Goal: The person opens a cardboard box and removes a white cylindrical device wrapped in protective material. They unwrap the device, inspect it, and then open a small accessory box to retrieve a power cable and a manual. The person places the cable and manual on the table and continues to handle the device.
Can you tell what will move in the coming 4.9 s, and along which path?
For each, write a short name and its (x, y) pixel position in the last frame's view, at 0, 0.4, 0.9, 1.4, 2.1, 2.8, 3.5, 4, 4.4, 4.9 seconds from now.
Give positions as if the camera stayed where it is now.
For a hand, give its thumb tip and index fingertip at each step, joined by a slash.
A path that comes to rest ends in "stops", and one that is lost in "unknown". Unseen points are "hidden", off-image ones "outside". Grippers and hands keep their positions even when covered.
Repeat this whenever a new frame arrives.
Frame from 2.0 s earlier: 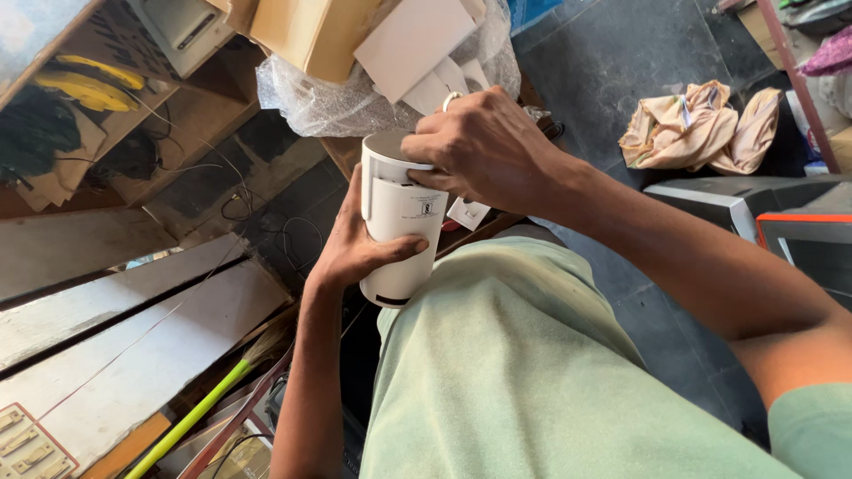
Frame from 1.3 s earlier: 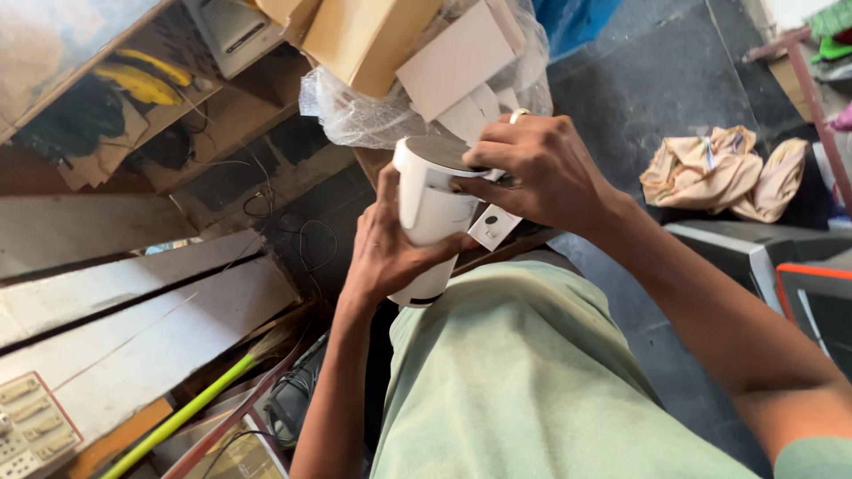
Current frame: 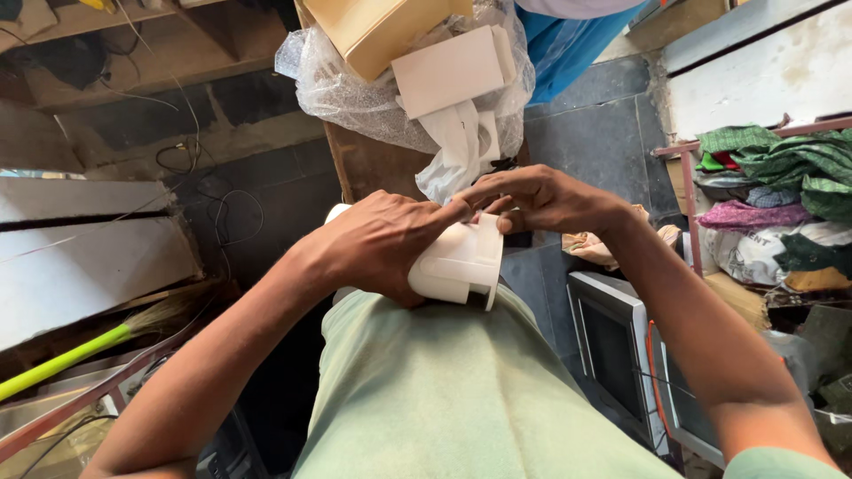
white cylindrical projector: (433, 253) (435, 269) (426, 266) (413, 244) (368, 197) (397, 206) (382, 204) (384, 175) (376, 159) (360, 172)
white round foam disc: (487, 239) (479, 245) (480, 218) (468, 186) (477, 131) (481, 119) (485, 108) stops
left hand: (420, 305)/(468, 214) (411, 309)/(446, 217) (414, 305)/(453, 220) (421, 286)/(429, 200) (402, 203)/(352, 139) (419, 236)/(385, 164) (421, 229)/(366, 155) (419, 215)/(350, 125) (389, 186)/(419, 133) (389, 191)/(397, 135)
right hand: (497, 229)/(459, 199) (487, 229)/(480, 229) (510, 204)/(472, 197) (490, 181)/(468, 183) (468, 135)/(496, 100) (433, 231)/(400, 134) (424, 232)/(417, 130) (401, 251)/(430, 182) (421, 226)/(452, 127) (457, 212)/(466, 179)

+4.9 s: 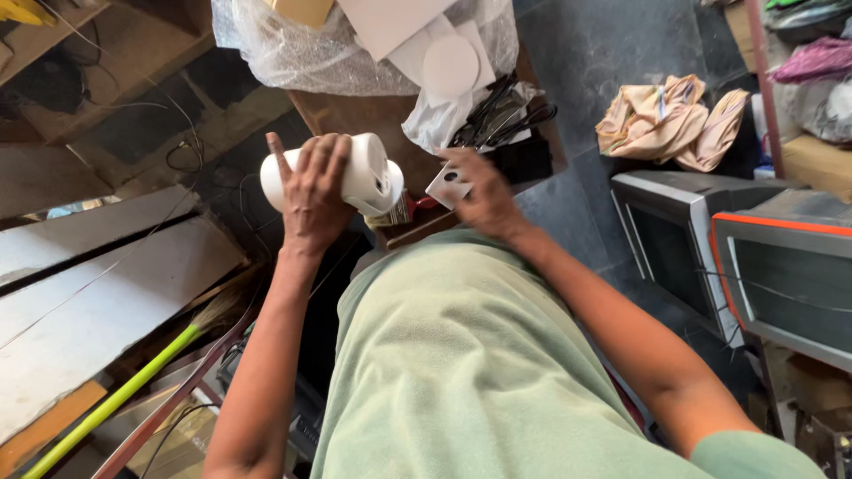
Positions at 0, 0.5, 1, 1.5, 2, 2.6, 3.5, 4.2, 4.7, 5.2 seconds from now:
white cylindrical projector: (333, 176) (349, 181) (353, 171) (361, 159) (355, 143) (364, 138) (344, 158) stops
small white manual booklet: (450, 184) (450, 184) (454, 166) (457, 158) (457, 158) (457, 158) (441, 161) (449, 177) (429, 172) (423, 178)
left hand: (359, 195)/(344, 138) (377, 200)/(351, 142) (380, 193)/(362, 135) (368, 169)/(377, 131) (363, 160)/(387, 127) (383, 166)/(403, 133) (429, 208)/(414, 181) (433, 199)/(433, 196) (423, 208)/(422, 194) (415, 213)/(400, 208)
right hand: (437, 195)/(438, 155) (498, 84)/(475, 83) (466, 175)/(471, 155) (408, 184)/(411, 167) (402, 203)/(413, 159) (413, 187)/(434, 125) (458, 171)/(464, 139) (469, 172)/(472, 154) (456, 157)/(450, 134) (435, 186)/(440, 141)

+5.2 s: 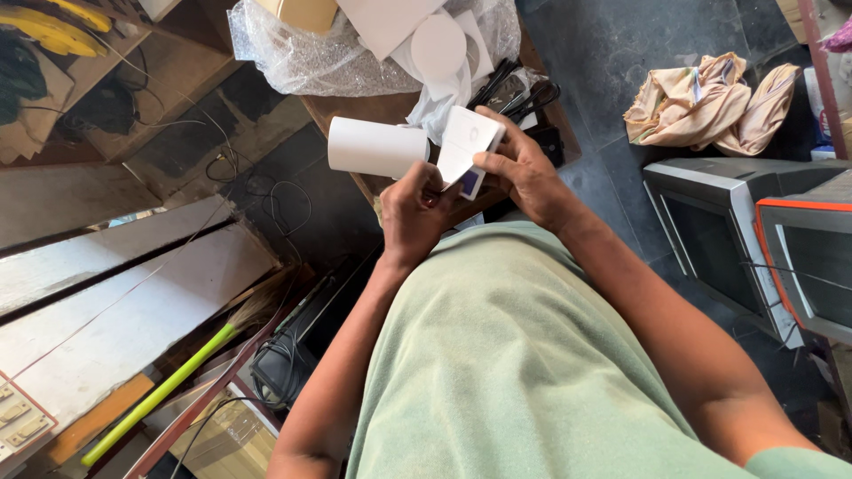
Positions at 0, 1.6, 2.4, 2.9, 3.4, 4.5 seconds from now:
small white manual booklet: (469, 148) (459, 146) (463, 143) (458, 145) (453, 142) (429, 143)
left hand: (458, 188)/(443, 184) (476, 192)/(449, 164) (470, 289)/(462, 262) unknown
right hand: (480, 157)/(482, 113) (507, 124)/(468, 135) (507, 124)/(466, 133) (507, 121)/(466, 137) (507, 119)/(468, 132) (500, 120)/(465, 133)

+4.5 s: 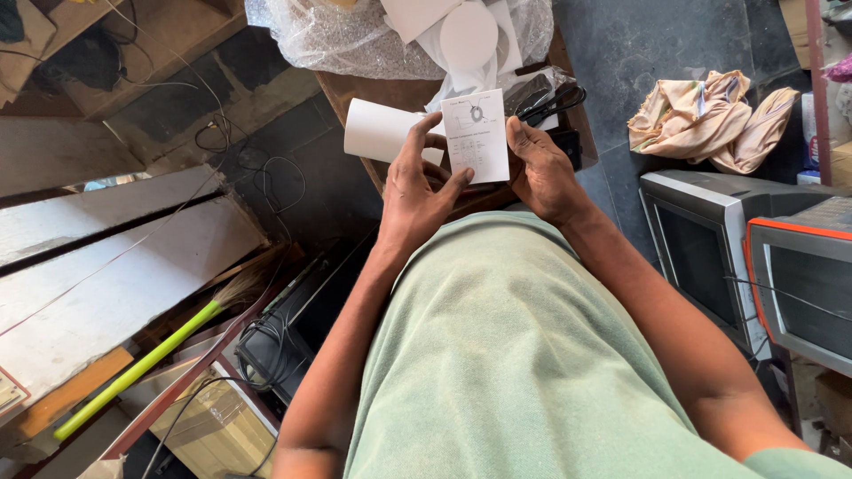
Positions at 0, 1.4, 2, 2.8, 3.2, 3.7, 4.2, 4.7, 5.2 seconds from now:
white cylindrical projector: (390, 133) (399, 129) (408, 133) (423, 182) (421, 179) (420, 205) (393, 197) (384, 153) (379, 160)
small white manual booklet: (475, 137) (487, 146) (463, 182) (463, 182) hidden hidden hidden hidden hidden
left hand: (470, 175)/(440, 113) (389, 152)/(363, 166) (406, 143)/(391, 127) (409, 243)/(380, 137) (408, 239)/(360, 147) (397, 235)/(372, 156) (354, 232)/(347, 185) (357, 205)/(356, 172) (348, 211)/(358, 184)
right hand: (519, 118)/(481, 127) (501, 150)/(502, 131) (470, 121)/(459, 128) (490, 193)/(490, 109) (482, 208)/(484, 108) (503, 243)/(428, 160) (477, 234)/(459, 137) (444, 231)/(472, 130) (463, 205)/(446, 136)

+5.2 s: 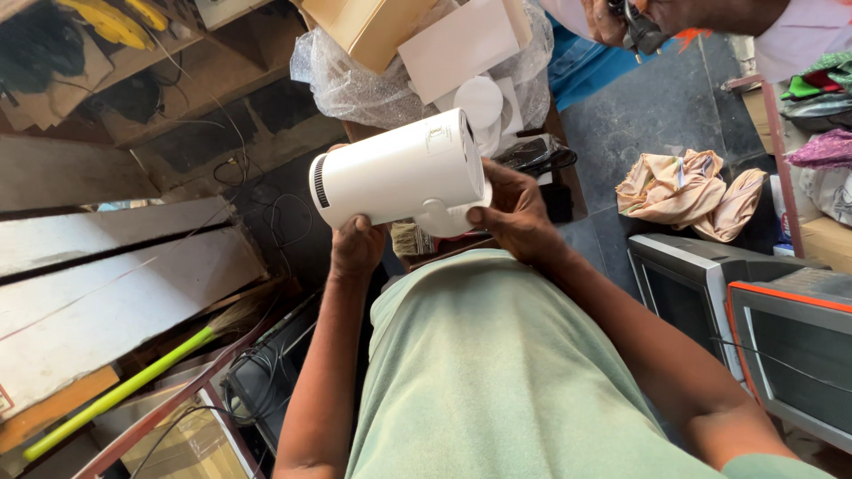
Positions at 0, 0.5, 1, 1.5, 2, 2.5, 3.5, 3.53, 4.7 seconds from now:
white cylindrical projector: (398, 172) (394, 173) (387, 176) (392, 167) (394, 193) (399, 199) stops
left hand: (363, 218)/(374, 197) (355, 214)/(367, 179) (347, 221)/(360, 184) (373, 210)/(339, 127) (358, 222)/(371, 163) (368, 227)/(392, 205) stops
right hand: (470, 214)/(458, 157) (455, 238)/(468, 117) (438, 247)/(436, 149) (438, 221)/(439, 131) (433, 248)/(430, 159) (431, 259)/(436, 171) (433, 261)/(441, 168) stops

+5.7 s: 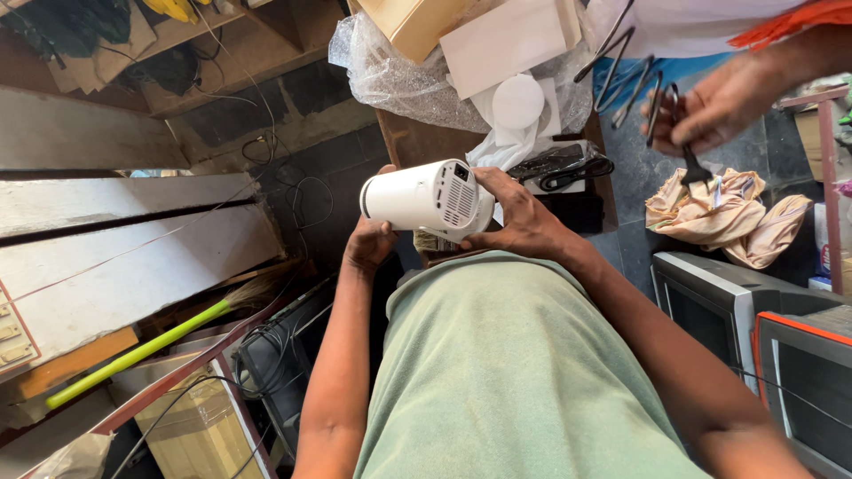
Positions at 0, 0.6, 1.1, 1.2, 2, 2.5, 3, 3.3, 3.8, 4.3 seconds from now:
white cylindrical projector: (421, 197) (420, 195) (424, 195) (425, 194) (425, 192) (423, 188) (417, 191) (415, 200) (413, 216) (419, 201)
left hand: (389, 225)/(395, 178) (390, 222)/(395, 173) (394, 223)/(395, 175) (396, 224)/(394, 174) (399, 224)/(394, 175) (397, 220)/(396, 176) (390, 224)/(390, 181) (387, 232)/(389, 188) (377, 243)/(390, 200) (373, 229)/(401, 208)
right hand: (463, 252)/(468, 173) (460, 252)/(467, 173) (462, 244)/(469, 170) (462, 241)/(470, 169) (456, 229)/(471, 164) (454, 226)/(469, 162) (452, 224)/(465, 166) (466, 198)/(464, 177) (473, 203)/(455, 183) (499, 156)/(469, 165)

